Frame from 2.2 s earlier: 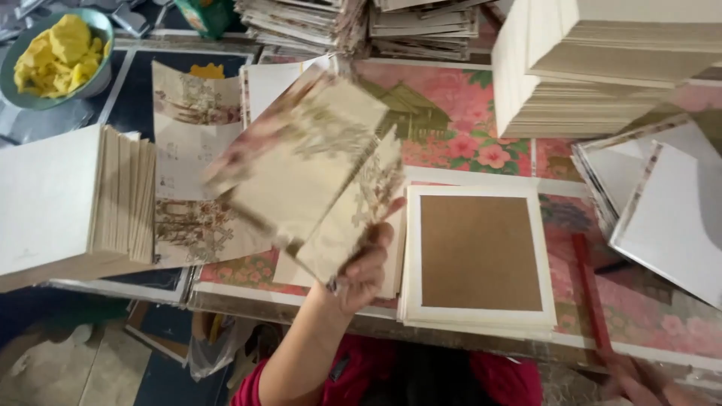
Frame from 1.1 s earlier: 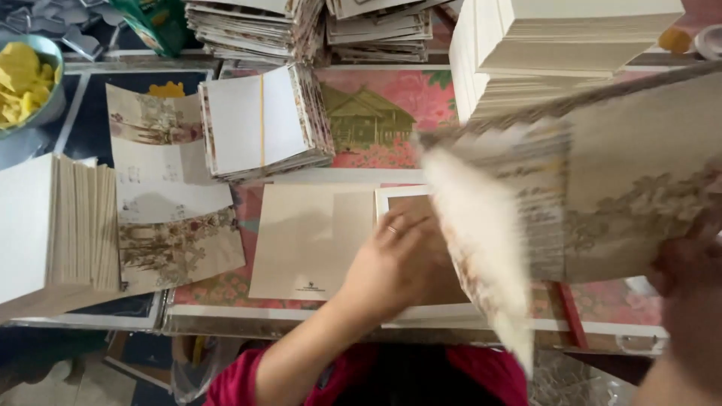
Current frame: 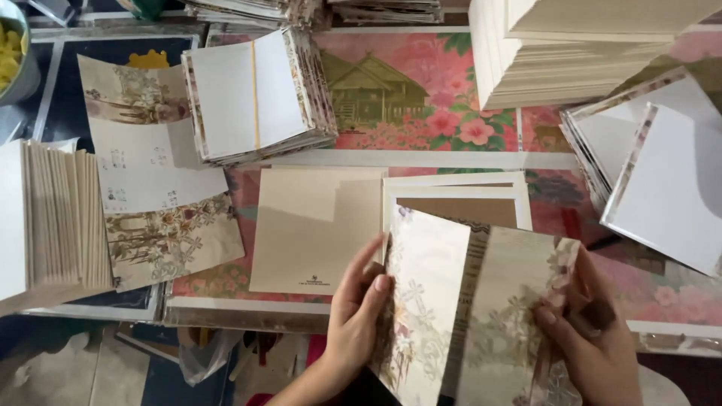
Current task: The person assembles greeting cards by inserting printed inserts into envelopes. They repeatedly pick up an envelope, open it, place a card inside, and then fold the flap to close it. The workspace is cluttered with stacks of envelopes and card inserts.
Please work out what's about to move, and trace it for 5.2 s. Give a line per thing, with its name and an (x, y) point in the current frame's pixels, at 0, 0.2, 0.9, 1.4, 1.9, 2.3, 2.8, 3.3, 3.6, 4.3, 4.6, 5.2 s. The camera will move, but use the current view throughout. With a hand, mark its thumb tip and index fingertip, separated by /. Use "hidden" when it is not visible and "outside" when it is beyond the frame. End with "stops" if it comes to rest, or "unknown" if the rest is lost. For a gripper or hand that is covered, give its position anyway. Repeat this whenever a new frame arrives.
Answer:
floral folded invitation insert: (474, 316) (470, 306) (457, 253) (459, 244) (458, 246) stops
left hand: (383, 280)/(379, 237) (401, 287)/(401, 253) (387, 237)/(376, 197) (390, 236)/(379, 195) (389, 235)/(379, 194) (392, 235)/(382, 196) (394, 234)/(386, 197) (392, 236)/(385, 199) (392, 237)/(385, 197) (393, 237)/(386, 199) (393, 237)/(386, 200) (394, 235)/(400, 201)
right hand: (541, 311)/(577, 251) (536, 300)/(570, 254) (518, 241)/(521, 214) (517, 231)/(516, 212) (516, 230)/(515, 211) (518, 231)/(517, 211) (525, 231)/(515, 214) (521, 228)/(509, 213) (523, 231)/(510, 214) (521, 228)/(508, 213) (524, 231)/(514, 216) (517, 244)/(507, 214)

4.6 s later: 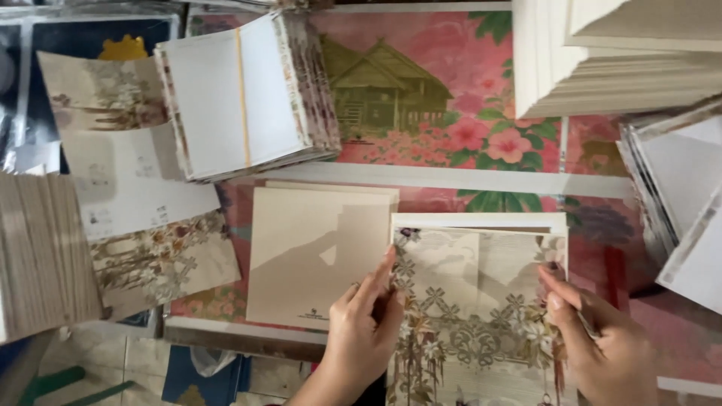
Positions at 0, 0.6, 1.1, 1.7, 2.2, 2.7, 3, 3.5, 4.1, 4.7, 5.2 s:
floral folded invitation insert: (477, 320) (476, 320) (492, 333) (490, 343) (464, 346) (469, 350) (461, 341) (473, 338) (476, 317) (458, 330) hidden
cream card board with brown centre: (479, 229) (479, 229) hidden hidden hidden hidden hidden hidden hidden hidden (240, 326)
long red creasing stick: (615, 276) (615, 276) (636, 321) (587, 260) (474, 281) outside outside (435, 309) outside outside (587, 368)
left hand: (398, 295)/(393, 251) (399, 295)/(409, 257) (494, 393)/(519, 338) outside/(499, 358) outside/(376, 397) outside/(400, 358) (372, 383)/(351, 358) (366, 392)/(359, 382) (365, 377)/(363, 344) outside/(494, 380) (304, 329)/(267, 324)
right hand: (562, 299)/(551, 271) (550, 310)/(542, 270) (615, 305)/(645, 277) (581, 273)/(577, 233) (440, 269)/(402, 243) outside outside/(469, 388) (475, 304)/(465, 295) outside/(642, 404) (526, 376)/(546, 361) (598, 314)/(626, 306)

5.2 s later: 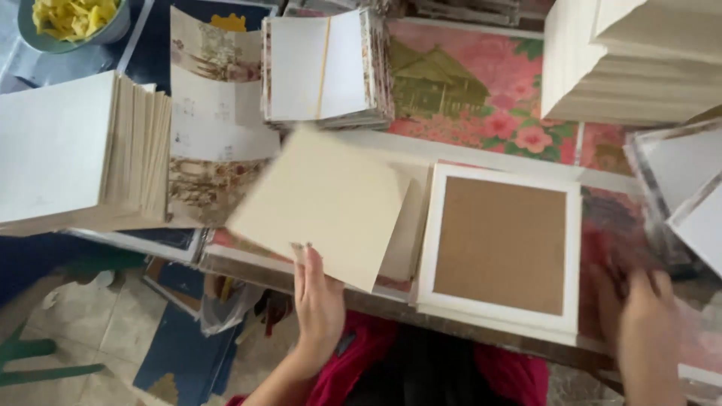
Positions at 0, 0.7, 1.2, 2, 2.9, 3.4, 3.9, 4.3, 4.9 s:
floral folded invitation insert: (702, 226) (616, 264) (551, 292) (562, 315) (457, 200) (343, 141) (415, 195) (458, 318) (520, 298)
cream card board with brown centre: (322, 209) (356, 209) stops
long red creasing stick: (604, 271) (585, 299) stops
left hand: (334, 275)/(310, 255) (357, 277)/(364, 285) (514, 276)/(523, 260) (497, 306)/(506, 245) (401, 183)/(400, 147) (370, 178)/(401, 171) (405, 205)/(489, 237) (486, 249)/(539, 300) (451, 276)/(435, 218)

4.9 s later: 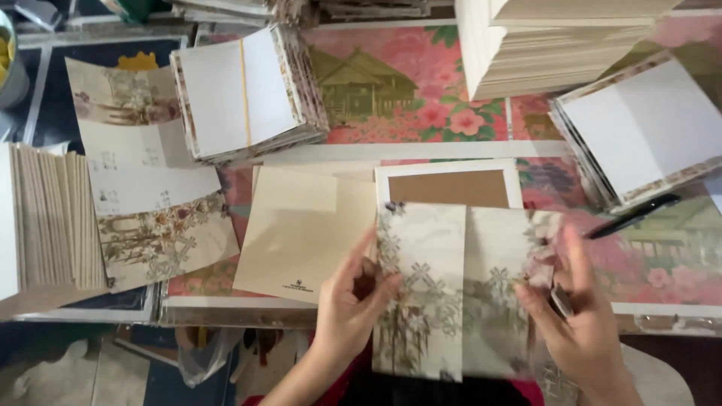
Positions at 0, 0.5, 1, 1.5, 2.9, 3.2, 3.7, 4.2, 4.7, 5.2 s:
floral folded invitation insert: (465, 291) (454, 230) (465, 253) (466, 245) (463, 241) (463, 240) (463, 246) (462, 248) (464, 240) (465, 241)
cream card board with brown centre: (448, 192) (454, 185) (459, 179) (460, 175) stops
left hand: (399, 283)/(373, 228) (392, 223)/(388, 190) (403, 242)/(404, 207) (401, 231)/(388, 185) (403, 231)/(390, 186) (403, 231)/(390, 186) (403, 232)/(391, 187) (405, 234)/(391, 186) (405, 227)/(410, 185) (402, 231)/(408, 189)
right hand: (524, 290)/(573, 225) (521, 220)/(524, 180) (520, 252)/(536, 232) (521, 234)/(527, 224) (526, 234)/(525, 218) (531, 237)/(525, 215) (531, 234)/(519, 218) (529, 239)/(518, 222) (527, 232)/(520, 220) (529, 232)/(520, 222)

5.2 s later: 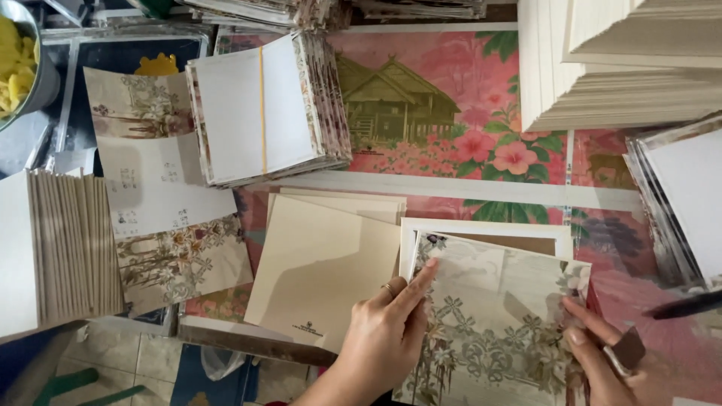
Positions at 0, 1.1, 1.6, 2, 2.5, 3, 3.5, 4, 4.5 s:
floral folded invitation insert: (494, 327) (495, 330) (490, 333) (476, 308) (481, 310) (477, 321) (461, 335) (441, 353) (440, 368)
long red creasing stick: (594, 299) (594, 299) (594, 299) (611, 317) (631, 339) (568, 209) (477, 236) (453, 316) (433, 381)
left hand: (421, 305)/(432, 260) (424, 304)/(434, 259) (424, 307)/(435, 264) (480, 332)/(503, 295) (496, 346)/(509, 290) (494, 351)/(496, 291) (383, 376)/(379, 347) outside/(381, 321) (365, 394)/(368, 370)
right hand: (576, 327)/(566, 305) (579, 329)/(560, 300) (566, 339)/(558, 304) (540, 297)/(536, 266) (637, 362)/(644, 362) (579, 241)/(582, 216) (434, 241)/(406, 212) unknown

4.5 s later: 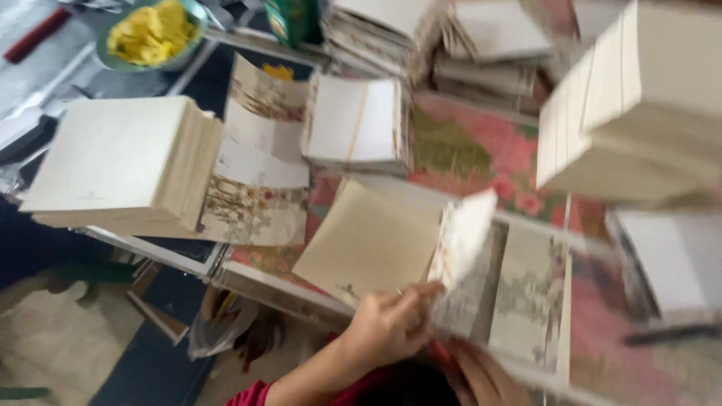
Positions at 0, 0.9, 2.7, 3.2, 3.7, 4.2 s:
floral folded invitation insert: (496, 288) (508, 276) hidden hidden hidden hidden
floral folded invitation insert: (677, 259) (677, 259) (677, 259) (677, 259) (690, 269) (553, 310)
long red creasing stick: (449, 359) (459, 257) (632, 316) (600, 355) stops
left hand: (425, 312)/(437, 287) (426, 302)/(427, 286) (362, 296)/(372, 276) (346, 281)/(356, 324) (382, 294)/(386, 323) (510, 299)/(524, 275)
right hand: (449, 375)/(447, 342) (467, 283)/(466, 247) (609, 326)/(613, 322) (596, 330)/(614, 317) (659, 329)/(670, 322) (590, 349)/(610, 363)

